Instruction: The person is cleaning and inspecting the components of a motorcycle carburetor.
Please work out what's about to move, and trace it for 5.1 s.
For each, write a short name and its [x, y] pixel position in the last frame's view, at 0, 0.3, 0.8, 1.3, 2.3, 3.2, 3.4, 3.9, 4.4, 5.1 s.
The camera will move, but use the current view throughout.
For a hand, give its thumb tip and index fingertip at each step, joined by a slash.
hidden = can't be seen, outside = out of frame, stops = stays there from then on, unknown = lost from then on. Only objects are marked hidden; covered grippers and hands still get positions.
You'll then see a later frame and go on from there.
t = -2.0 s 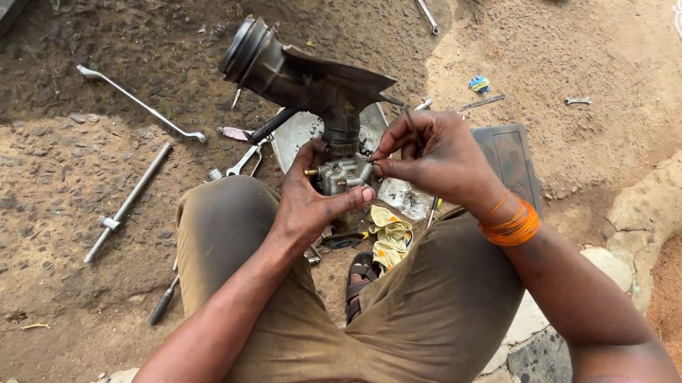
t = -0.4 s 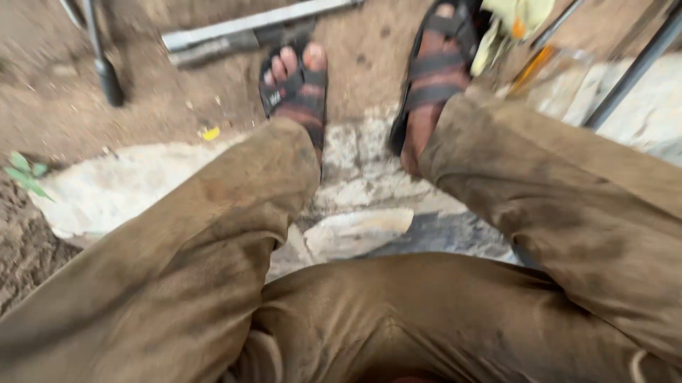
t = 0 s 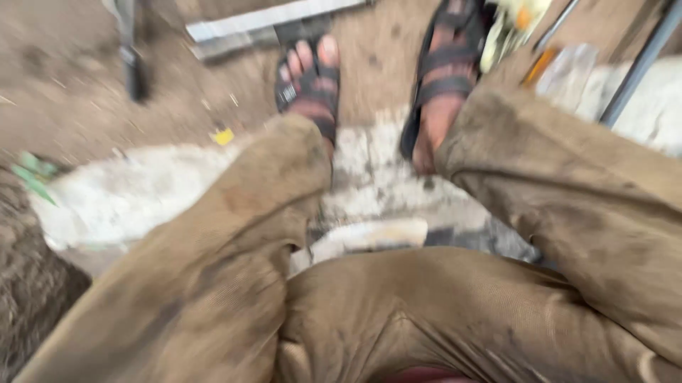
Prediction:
metal carburetor with black intake hose: hidden hidden hidden hidden outside [307, 43] [323, 47] outside [332, 37] [326, 141]
green-handled screwdriver: hidden hidden outside outside [666, 77] outside outside outside [485, 11] [447, 111]
small metal screw: hidden hidden hidden hidden hidden hidden hidden hidden [432, 36] [392, 130]

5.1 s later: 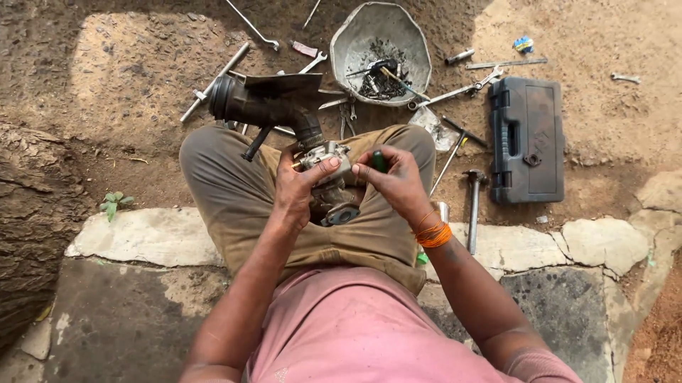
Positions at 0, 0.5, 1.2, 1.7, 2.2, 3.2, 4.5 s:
metal carburetor with black intake hose: [319, 156] [314, 159] [336, 152] [350, 144] [338, 172] [333, 190] [333, 189]
green-handled screwdriver: [379, 162] [485, 153] [436, 140] [449, 99] [361, 149] [461, 162] [449, 164]
left hand: [332, 162]/[315, 141] [310, 165]/[313, 154] [339, 156]/[330, 145] [367, 151]/[352, 141] [364, 183]/[341, 163] [336, 197]/[327, 179] [341, 196]/[328, 182]
right hand: [358, 166]/[360, 161] [470, 145]/[469, 147] [434, 141]/[435, 137] [421, 106]/[419, 102] [348, 164]/[343, 159] [456, 161]/[457, 151] [448, 165]/[450, 163]

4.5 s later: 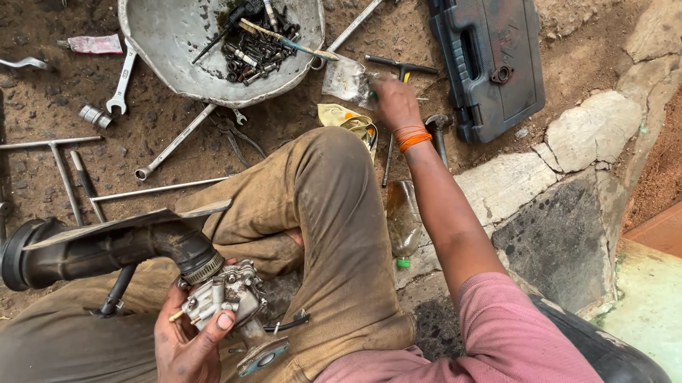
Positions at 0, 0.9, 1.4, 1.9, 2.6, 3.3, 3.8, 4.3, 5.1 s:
metal carburetor with black intake hose: [218, 287] [151, 298] outside outside [165, 324] [191, 306] [189, 315] [188, 309] [190, 288]
green-handled screwdriver: [373, 95] [312, 311] outside outside outside outside outside outside outside
small metal screw: hidden [239, 308] outside hidden hidden hidden hidden hidden hidden
left hand: [229, 311]/[209, 263] [181, 311]/[137, 273] outside outside [170, 349]/[169, 294] [196, 332]/[195, 275] [192, 340]/[195, 283] [180, 338]/[188, 274] [148, 306]/[164, 264]
right hand: [372, 96]/[373, 92] [265, 300]/[267, 299] outside outside outside outside outside outside outside

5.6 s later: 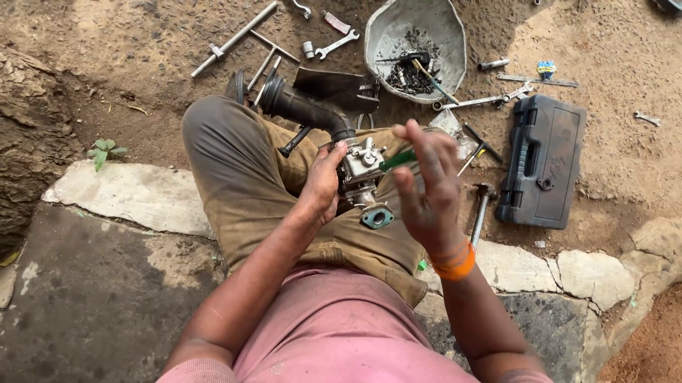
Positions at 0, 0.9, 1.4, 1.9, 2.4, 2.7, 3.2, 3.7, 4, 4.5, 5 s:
metal carburetor with black intake hose: [357, 155] [356, 154] [357, 157] [356, 157] [356, 159] [356, 159] [363, 166] [367, 168] [366, 167] [368, 173] [370, 174]
green-handled screwdriver: [395, 161] [406, 167] [410, 166] [402, 160] [397, 161] [404, 167] [444, 145] [443, 144] [441, 148] stops
left hand: [340, 142]/[348, 141] [342, 142]/[350, 140] [342, 146]/[354, 145] [342, 145]/[351, 144] [343, 148]/[348, 146] [342, 146]/[348, 145] [350, 150]/[358, 148] [354, 152]/[362, 152] [352, 151]/[362, 152] [355, 155]/[362, 157] [356, 158]/[363, 157]
right hand: [391, 168]/[405, 132] [390, 161]/[407, 134] [398, 162]/[412, 133] [395, 161]/[410, 131] [391, 166]/[404, 137] [403, 169]/[411, 148] [460, 145]/[474, 119] [455, 146]/[467, 119] [447, 149]/[455, 125] [438, 150]/[452, 125] [432, 142]/[453, 110]

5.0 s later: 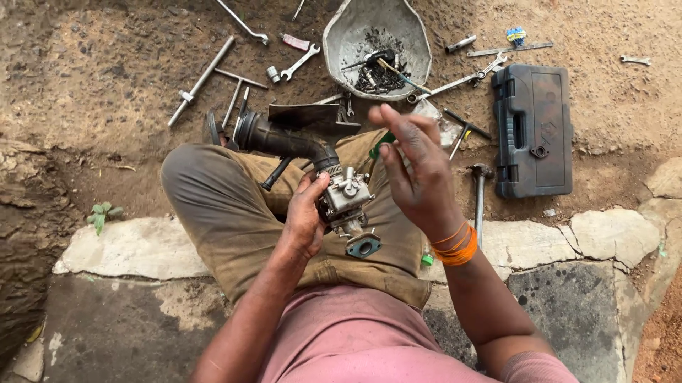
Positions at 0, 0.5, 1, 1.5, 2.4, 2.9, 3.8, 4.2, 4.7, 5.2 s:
metal carburetor with black intake hose: [341, 185] [337, 184] [342, 183] [341, 137] [340, 165] [346, 173] [350, 172] stops
green-handled screwdriver: [378, 149] [378, 154] [375, 153] [368, 151] [360, 150] [359, 160] [363, 159] [355, 161] [348, 168] [357, 166]
left hand: [322, 174]/[331, 170] [317, 172]/[328, 169] [322, 172]/[331, 163] [328, 130]/[335, 125] [328, 155]/[337, 157] [332, 159]/[333, 155] [337, 161]/[340, 160] stops
right hand: [375, 146]/[383, 112] [380, 151]/[388, 116] [376, 147]/[382, 110] [368, 120]/[378, 115] [361, 155]/[362, 140] [361, 162]/[359, 147] [366, 148]/[369, 143] [364, 164]/[361, 157] [355, 170]/[352, 164] [350, 166]/[354, 159]

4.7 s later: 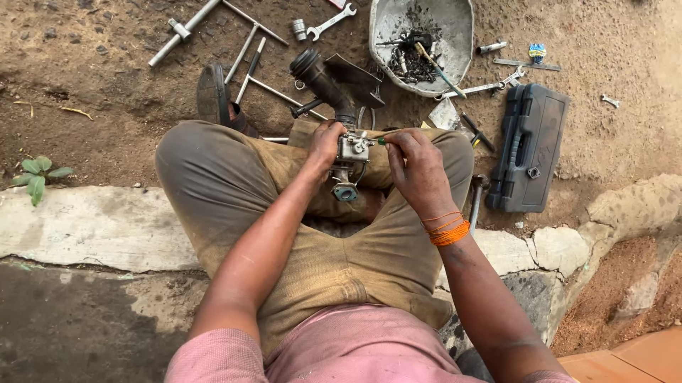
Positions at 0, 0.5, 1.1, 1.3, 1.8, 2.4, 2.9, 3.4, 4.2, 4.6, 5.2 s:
green-handled screwdriver: [380, 141] [389, 142] [388, 131] [393, 129] [392, 129] [382, 136] [381, 135] [384, 133] [383, 132] [392, 134] [384, 136]
right hand: [389, 146]/[387, 139] [382, 140]/[387, 133] [379, 127]/[384, 111] [382, 122]/[387, 115] [378, 124]/[386, 106] [385, 126]/[390, 115] [386, 120]/[387, 112] [390, 126]/[394, 115] [389, 120]/[396, 118] [384, 125]/[389, 116] [390, 127]/[395, 125]

